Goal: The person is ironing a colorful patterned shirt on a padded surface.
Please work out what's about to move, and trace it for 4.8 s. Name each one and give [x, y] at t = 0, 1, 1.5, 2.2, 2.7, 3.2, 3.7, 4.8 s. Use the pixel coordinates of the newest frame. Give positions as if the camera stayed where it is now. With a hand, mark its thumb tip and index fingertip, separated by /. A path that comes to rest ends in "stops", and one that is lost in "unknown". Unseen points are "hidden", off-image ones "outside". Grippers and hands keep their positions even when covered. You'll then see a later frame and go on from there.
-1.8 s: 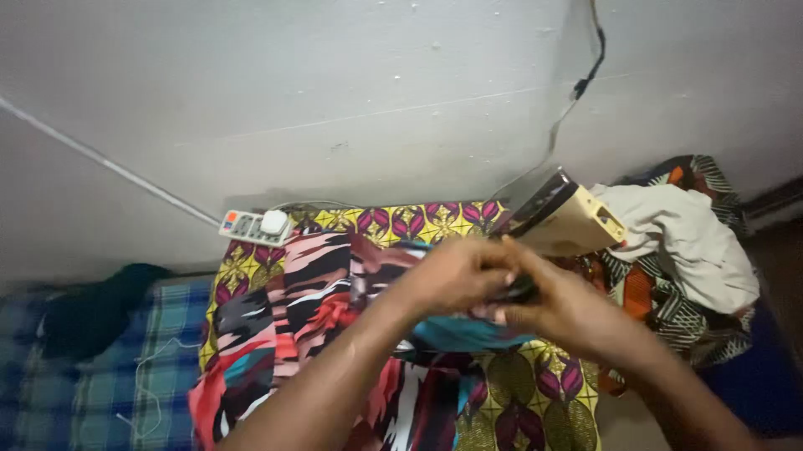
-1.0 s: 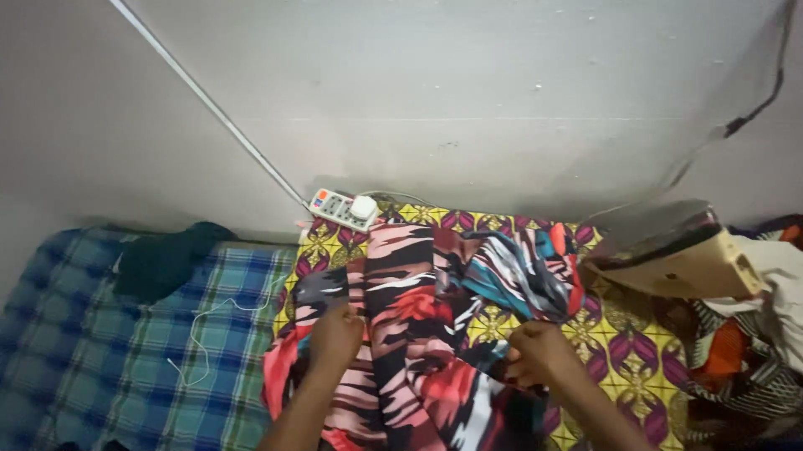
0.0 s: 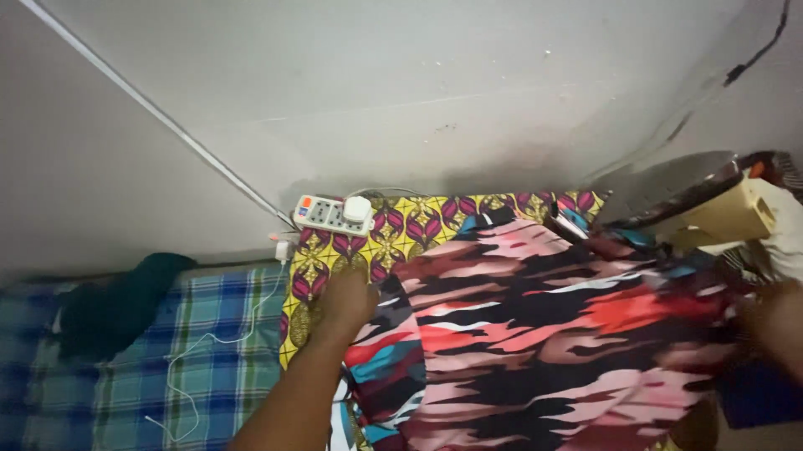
colorful patterned shirt: [533, 338] [526, 357] [526, 372] [534, 342] [527, 351] [537, 351] [528, 355] [536, 348]
left hand: [368, 288]/[363, 276] [379, 304]/[377, 295] [388, 294]/[393, 289] [345, 333]/[342, 332] [329, 256]/[318, 257] [499, 387]/[481, 382] [438, 321]/[423, 312] [510, 303]/[479, 248]

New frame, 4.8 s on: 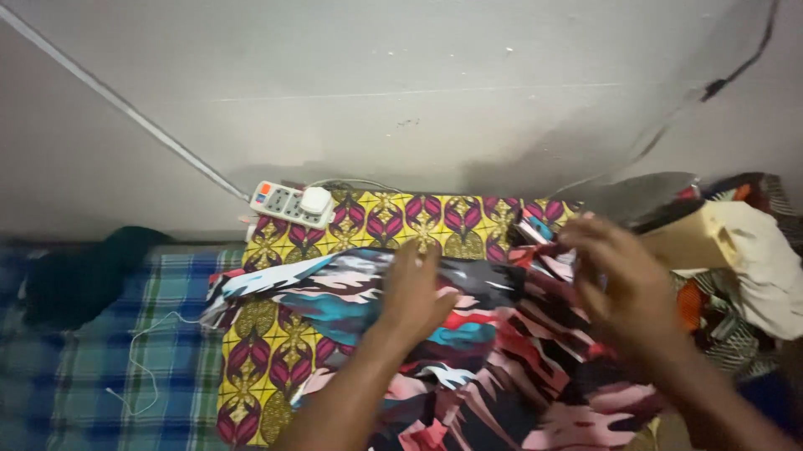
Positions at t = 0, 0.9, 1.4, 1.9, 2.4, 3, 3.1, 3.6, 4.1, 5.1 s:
colorful patterned shirt: [483, 345] [517, 349] [517, 349] [498, 356] [512, 359] [492, 331] [492, 328] [490, 326] [506, 331] [527, 325]
cream electric iron: [665, 228] [671, 228] [688, 194] [678, 189] [464, 307] [436, 269] [436, 271] [412, 266] [405, 272] [364, 288]
left hand: [456, 297]/[431, 240] [589, 257]/[572, 187] [553, 245]/[528, 175] [439, 248]/[434, 230] [364, 304]/[358, 308] [314, 278]/[306, 254] [310, 270]/[306, 243] [270, 275]/[239, 250] [265, 267]/[260, 259] [268, 273]/[265, 272]
right hand: [578, 275]/[566, 242] [689, 258]/[700, 203] [718, 220]/[727, 176] [645, 190]/[653, 145] [449, 278]/[455, 254] [418, 258]/[420, 232] [419, 272]/[412, 243] [403, 269]/[402, 234] [395, 274]/[397, 244] [342, 289]/[348, 260]

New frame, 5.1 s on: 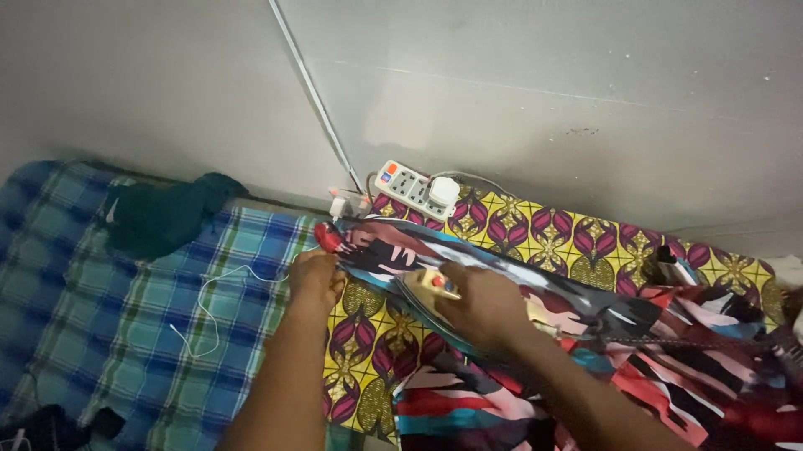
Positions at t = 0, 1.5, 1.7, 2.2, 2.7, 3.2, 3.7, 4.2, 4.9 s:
colorful patterned shirt: [596, 376] [610, 391] [605, 396] [610, 410] [601, 354] [585, 355] [580, 369] [599, 370] [591, 393]
cream electric iron: [462, 308] [578, 347] [585, 347] [560, 350] [536, 355] [490, 287] [607, 281] [606, 282] [494, 300]
left hand: [337, 258]/[335, 257] [488, 304]/[469, 259] [488, 305]/[471, 259] [488, 303]/[472, 259] [438, 286]/[431, 255] [438, 324]/[427, 305] [532, 373]/[530, 335] [613, 422]/[607, 410] [407, 280]/[387, 252]
right hand: [439, 304]/[445, 272] [602, 305]/[611, 324] [612, 312]/[610, 324] [557, 310]/[570, 305] [515, 337]/[520, 293] [466, 274]/[477, 239] [586, 248]/[610, 225] [574, 264]/[584, 219] [476, 292]/[474, 251]

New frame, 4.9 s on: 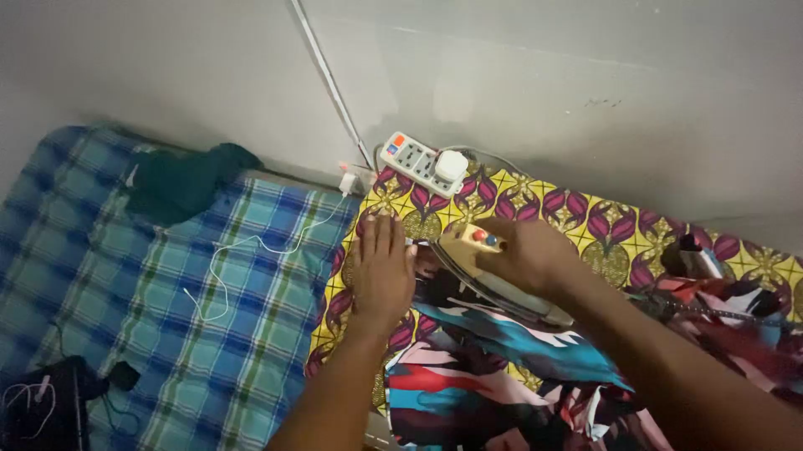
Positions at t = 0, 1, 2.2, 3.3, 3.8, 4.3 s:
colorful patterned shirt: [590, 376] [576, 354] [608, 342] [598, 355] [597, 351] [615, 358]
cream electric iron: [496, 273] [490, 266] [486, 333] [472, 322] [479, 326] [504, 344]
left hand: [410, 248]/[393, 218] [410, 260]/[394, 228] [378, 272]/[375, 278] [377, 236]/[374, 236] [381, 230]/[381, 251] [371, 245]/[365, 240]
right hand: [477, 263]/[481, 222] [471, 261]/[471, 223] [465, 336]/[462, 292] [439, 324]/[450, 284] [455, 323]/[466, 284] [493, 342]/[490, 292]

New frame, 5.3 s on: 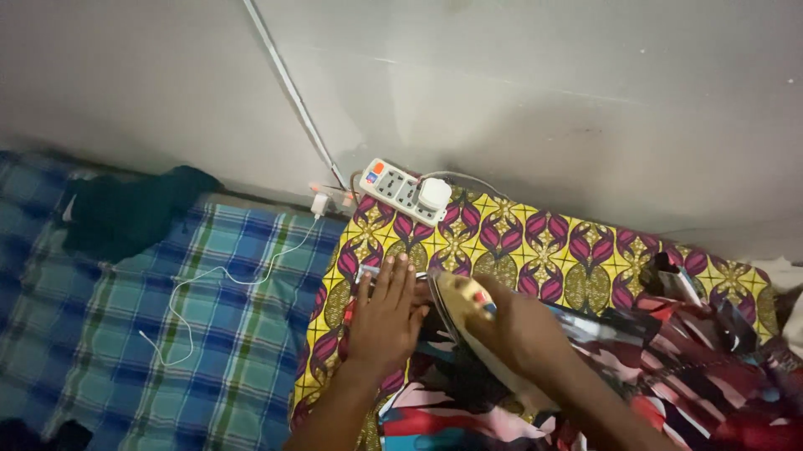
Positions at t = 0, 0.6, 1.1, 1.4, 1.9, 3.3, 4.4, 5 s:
colorful patterned shirt: [602, 376] [623, 382] [644, 393] [642, 398] [619, 407] [653, 395] [572, 389] [531, 380]
cream electric iron: [489, 336] [568, 339] [563, 337] [566, 336] [597, 329] outside outside outside
left hand: [422, 307]/[409, 265] [423, 309]/[409, 266] [421, 309]/[407, 266] [422, 308]/[408, 265] [494, 308]/[502, 286] [616, 374]/[587, 339] [396, 328]/[392, 310] [343, 339]/[339, 323]
right hand: [469, 316]/[482, 273] [557, 314]/[589, 298] [565, 334]/[609, 321] [573, 327]/[608, 323] [611, 292]/[638, 283] outside outside [618, 318]/[602, 290]

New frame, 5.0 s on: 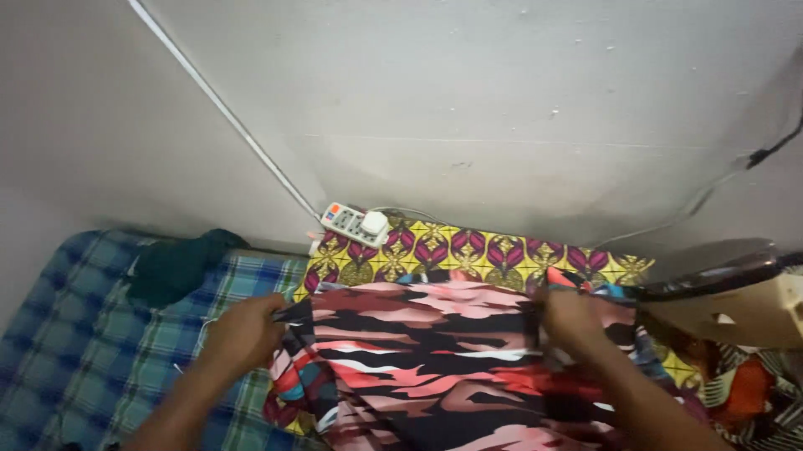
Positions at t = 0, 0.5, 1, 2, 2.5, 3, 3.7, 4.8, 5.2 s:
colorful patterned shirt: [452, 366] [454, 317] [467, 344] [447, 339] [466, 337] [476, 350] [469, 356] [464, 345] [459, 349]
left hand: [281, 328]/[282, 318] [328, 221]/[319, 203] [356, 352]/[339, 364] [352, 336]/[370, 343] [355, 370]/[357, 368] [349, 442]/[334, 430] [340, 386]/[329, 385] [343, 370]/[340, 364] [338, 309]/[327, 310]
right hand: [547, 313]/[534, 289] [585, 209]/[580, 183] [604, 370]/[605, 374] [599, 380]/[587, 383] [596, 420]/[580, 417] [617, 429]/[623, 446] [629, 404]/[626, 413] [609, 387]/[621, 386] [613, 380]/[626, 380]

